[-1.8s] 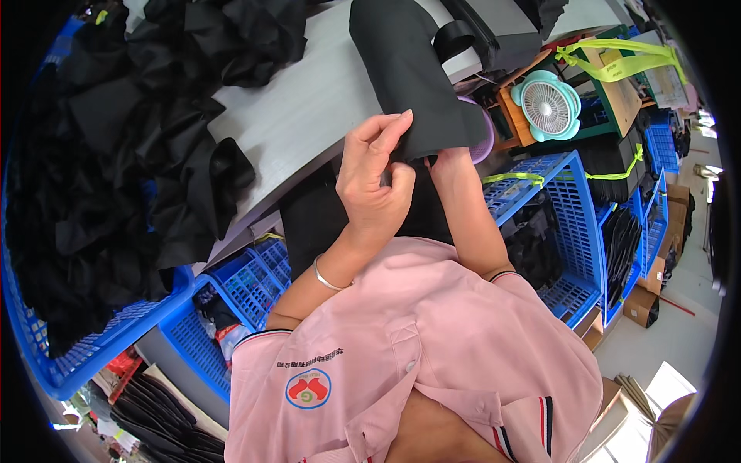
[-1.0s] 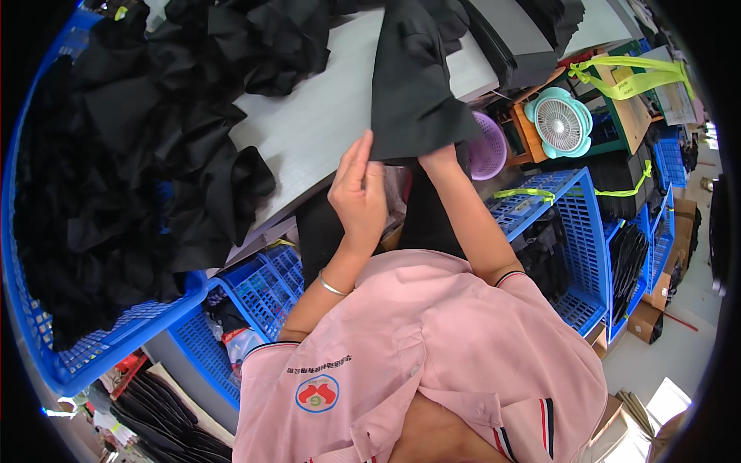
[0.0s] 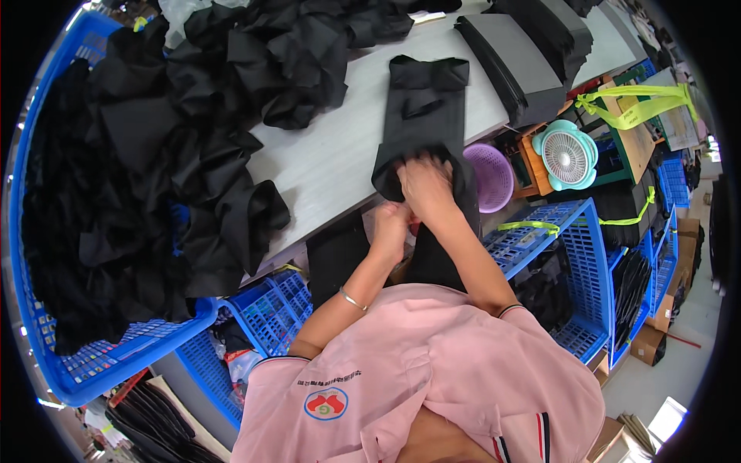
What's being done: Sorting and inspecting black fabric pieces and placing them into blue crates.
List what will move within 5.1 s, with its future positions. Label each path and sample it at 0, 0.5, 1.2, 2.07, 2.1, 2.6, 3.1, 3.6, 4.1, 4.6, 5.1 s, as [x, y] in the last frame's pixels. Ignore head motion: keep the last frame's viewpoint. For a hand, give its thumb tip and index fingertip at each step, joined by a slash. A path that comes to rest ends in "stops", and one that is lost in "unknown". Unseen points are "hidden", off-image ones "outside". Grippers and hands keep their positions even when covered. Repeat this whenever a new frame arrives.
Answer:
black fabric sleeve with loop strap: [425, 125] [412, 131] [409, 153] [409, 175] [413, 176] [577, 297] hidden hidden hidden hidden hidden
black fabric sleeve with loop strap: hidden hidden hidden hidden hidden hidden hidden [329, 62] [399, 113] [421, 155] [453, 182]
left hand: [412, 201]/[416, 213] [384, 215]/[376, 211] [417, 140]/[431, 116] [389, 115]/[380, 92] [382, 108]/[371, 90] [359, 113]/[350, 90] [382, 128]/[370, 106] [328, 126]/[316, 118] [394, 144]/[397, 135] [450, 228]/[459, 218] [462, 263]/[465, 254]
right hand: [403, 184]/[403, 171] [392, 182]/[399, 169] [411, 205]/[412, 202] [449, 209]/[448, 199] [456, 216]/[456, 205] [568, 319]/[566, 317] [481, 168]/[481, 160] [343, 92]/[347, 87] [413, 201]/[412, 197] [416, 195]/[402, 179] [417, 139]/[409, 120]

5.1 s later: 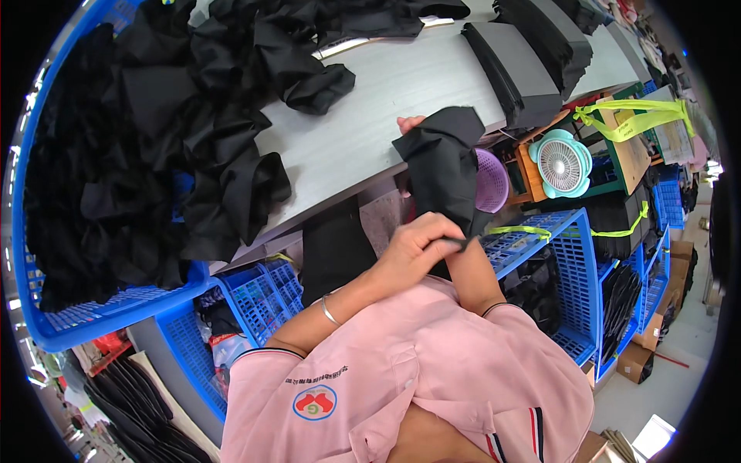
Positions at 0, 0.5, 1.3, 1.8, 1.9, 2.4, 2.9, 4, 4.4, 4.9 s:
black fabric sleeve with loop strap: [445, 168] [366, 171] [436, 236] [378, 216] [344, 209] [325, 211] [360, 181] [397, 111] [404, 118] [396, 111]
left hand: [451, 242]/[454, 234] [333, 104]/[339, 104] [409, 220]/[425, 218] [377, 121]/[392, 110] [344, 115]/[355, 103] [333, 159]/[335, 139] [381, 207]/[380, 181] [362, 177]/[355, 165] [371, 134]/[370, 122] [380, 143]/[382, 126]
right hand: [414, 129]/[407, 112] [419, 230]/[403, 225] [381, 180]/[379, 179] [352, 234]/[348, 234] [366, 241]/[363, 240] [407, 184]/[404, 180] [444, 130]/[438, 113] [446, 71]/[450, 59] [439, 157]/[432, 143] [413, 146]/[419, 134]

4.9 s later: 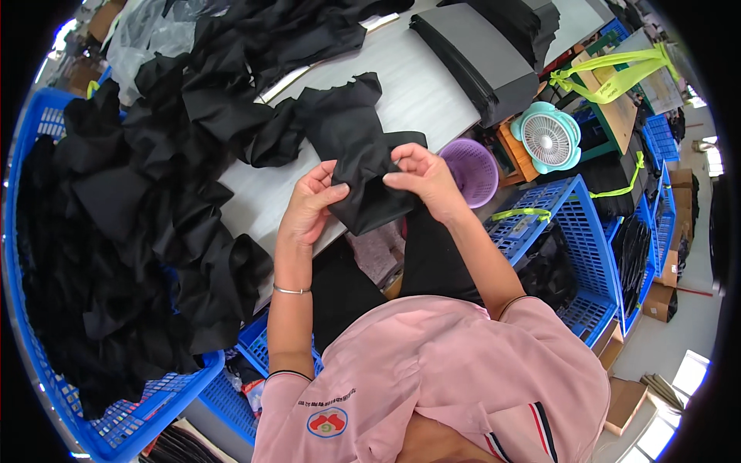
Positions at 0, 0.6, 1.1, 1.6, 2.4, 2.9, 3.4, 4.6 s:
black fabric sleeve with loop strap: [357, 148] [340, 119] [341, 117] [346, 120] [346, 120] [346, 120] [346, 116] [405, 159]
stiff dark gray insert panel: [486, 53] [486, 53] [486, 53] [475, 40] [448, 246] [407, 242] [407, 235] [424, 248]
left hand: [348, 189]/[346, 166] [325, 170]/[305, 160] [316, 179]/[294, 159] [343, 201]/[316, 183] [430, 233]/[462, 219] [427, 248]/[430, 226] [336, 191]/[327, 182] [402, 235]/[387, 198]
right hand: [385, 182]/[389, 165] [401, 151]/[403, 131] [395, 144]/[400, 104] [477, 59]/[486, 57] [467, 278]/[462, 270] [453, 272]/[458, 265] [434, 247]/[428, 233] [429, 181]/[408, 169]

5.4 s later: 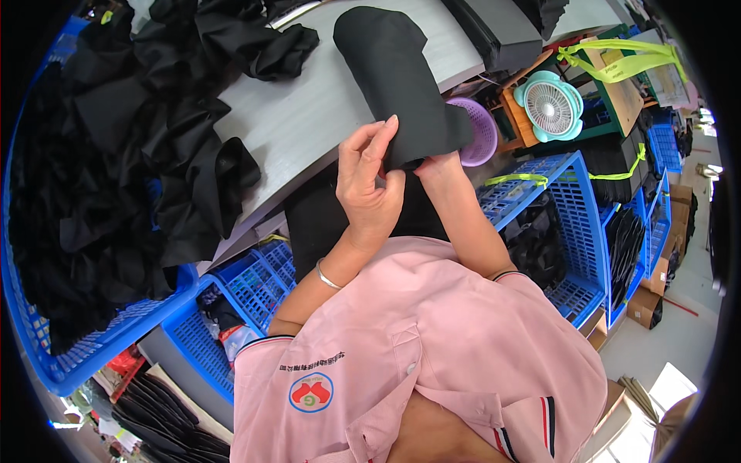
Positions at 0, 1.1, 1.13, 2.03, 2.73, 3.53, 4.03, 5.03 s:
black fabric sleeve with loop strap: [399, 87] [373, 72] [376, 70] [364, 86] [369, 106] [364, 110] [369, 107] [396, 168]
left hand: [384, 168]/[395, 121] [376, 153]/[383, 155] [377, 154]/[384, 156] [353, 134]/[350, 121] [386, 75]/[377, 43] [407, 118]/[408, 80] [411, 123]/[420, 85] [368, 142]/[375, 135]
right hand: [421, 101]/[405, 96] [367, 140]/[367, 131] [370, 142]/[371, 135] [354, 151]/[361, 146] [424, 137]/[434, 122] [408, 69]/[403, 58] [378, 29]/[372, 22] [415, 153]/[399, 137]

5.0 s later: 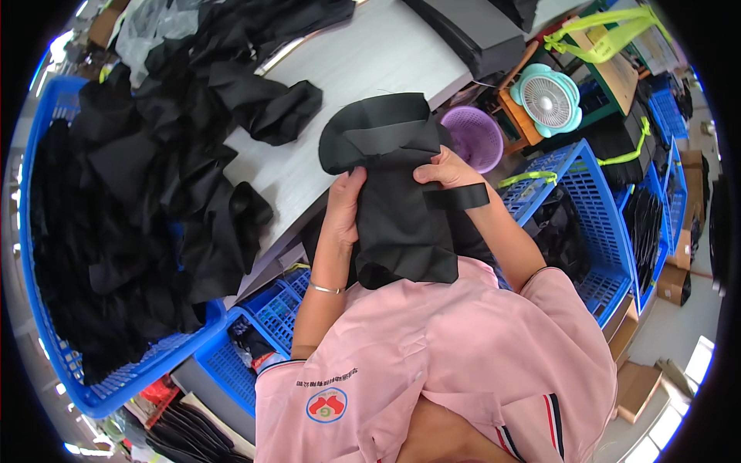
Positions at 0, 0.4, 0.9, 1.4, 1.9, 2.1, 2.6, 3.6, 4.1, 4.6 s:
black fabric sleeve with loop strap: [396, 191] [409, 199] [472, 186] [549, 229] hidden hidden hidden hidden hidden hidden
black fabric sleeve with loop strap: [266, 104] [266, 104] [266, 104] [266, 104] [266, 104] [269, 105] [305, 119] [388, 159] [326, 176] [376, 228]
left hand: [366, 170]/[374, 162] [394, 194]/[388, 173] [463, 194]/[454, 174] [430, 214]/[428, 201] [271, 123]/[255, 114] [275, 131]/[269, 126] [353, 168]/[356, 166] [349, 153]/[353, 154] [256, 135]/[262, 130] [324, 184]/[342, 177]
right hand: [411, 175]/[395, 161] [430, 178]/[424, 178] [493, 228]/[491, 223] [540, 254]/[542, 254] [501, 188]/[498, 183] [409, 153]/[404, 146] [357, 180]/[351, 174] [343, 139]/[342, 133] [415, 201]/[398, 193] [372, 162]/[371, 179]

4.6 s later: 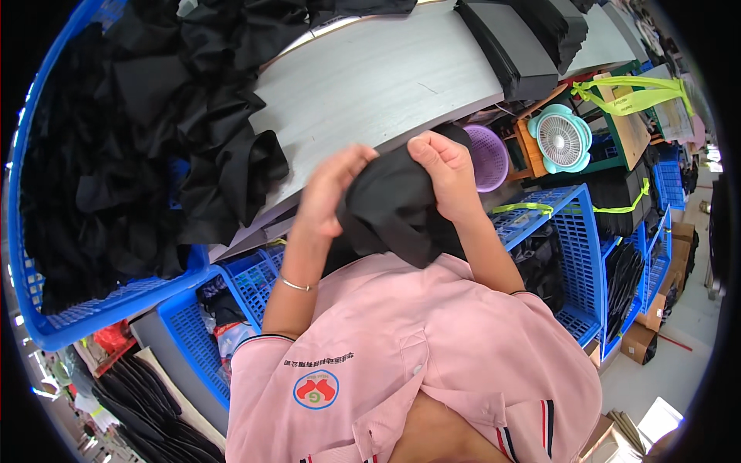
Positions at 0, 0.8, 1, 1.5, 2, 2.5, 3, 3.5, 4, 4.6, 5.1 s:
black fabric sleeve with loop strap: [396, 206] [351, 219] [353, 216] [356, 211] [353, 215] [354, 204] [354, 195] [357, 199] [360, 185] [348, 97] [361, 96]
left hand: [358, 150]/[376, 149] [400, 130]/[381, 97] unknown
right hand: [411, 141]/[405, 157] [387, 185]/[382, 186] [397, 199]/[417, 152] [421, 169]/[416, 150] [426, 186]/[417, 187] [425, 173]/[446, 128] [416, 174]/[412, 172] [412, 180]/[409, 181] [439, 176]/[426, 169] [430, 89]/[429, 82] [390, 118]/[390, 108]

